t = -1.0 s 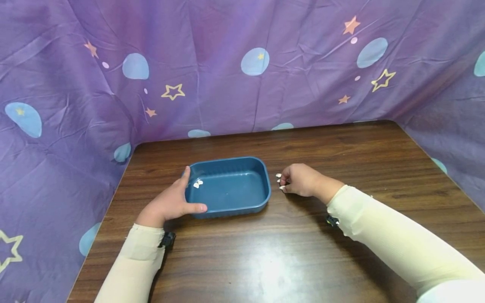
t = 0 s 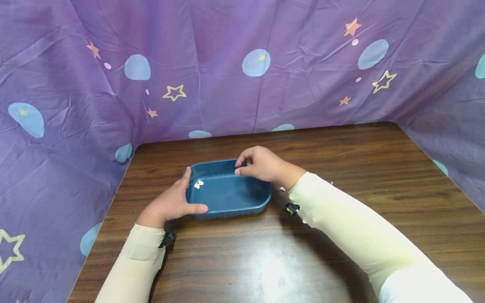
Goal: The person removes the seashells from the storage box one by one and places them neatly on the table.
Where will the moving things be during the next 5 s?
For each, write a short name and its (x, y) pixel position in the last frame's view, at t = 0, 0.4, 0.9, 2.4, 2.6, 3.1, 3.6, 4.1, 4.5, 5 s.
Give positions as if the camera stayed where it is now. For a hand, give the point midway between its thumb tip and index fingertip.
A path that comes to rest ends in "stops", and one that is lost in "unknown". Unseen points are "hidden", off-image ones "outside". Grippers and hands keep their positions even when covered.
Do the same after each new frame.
small white seashell: (201, 183) (201, 183) (201, 183) (203, 187) (205, 189) (207, 190) (207, 190) (207, 190) (202, 184) (215, 176)
right hand: (244, 170) (225, 176) (213, 180) (210, 188) (213, 190) (215, 190) (215, 191) (215, 191) (212, 186) (224, 178)

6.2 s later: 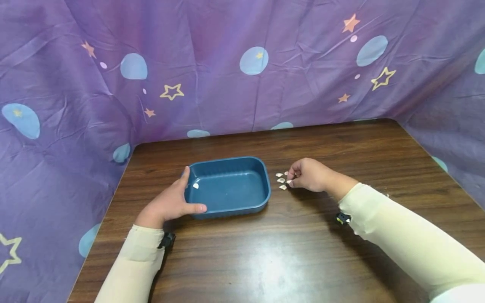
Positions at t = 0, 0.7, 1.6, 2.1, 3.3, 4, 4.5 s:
small white seashell: (196, 185) (196, 185) (196, 185) (196, 185) (196, 186) (202, 194) (203, 193)
right hand: (296, 183) (295, 183) (235, 174) (218, 179) (205, 188) (212, 193) (212, 193)

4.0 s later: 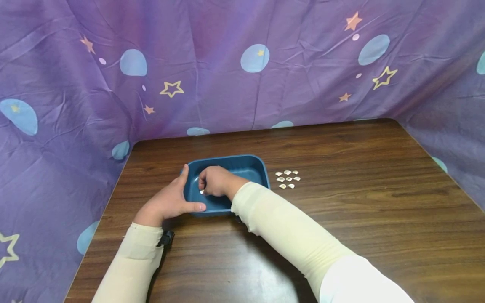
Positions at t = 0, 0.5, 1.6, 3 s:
small white seashell: (202, 192) (203, 191) (206, 180) (297, 175)
right hand: (211, 192) (212, 191) (215, 181) (304, 175)

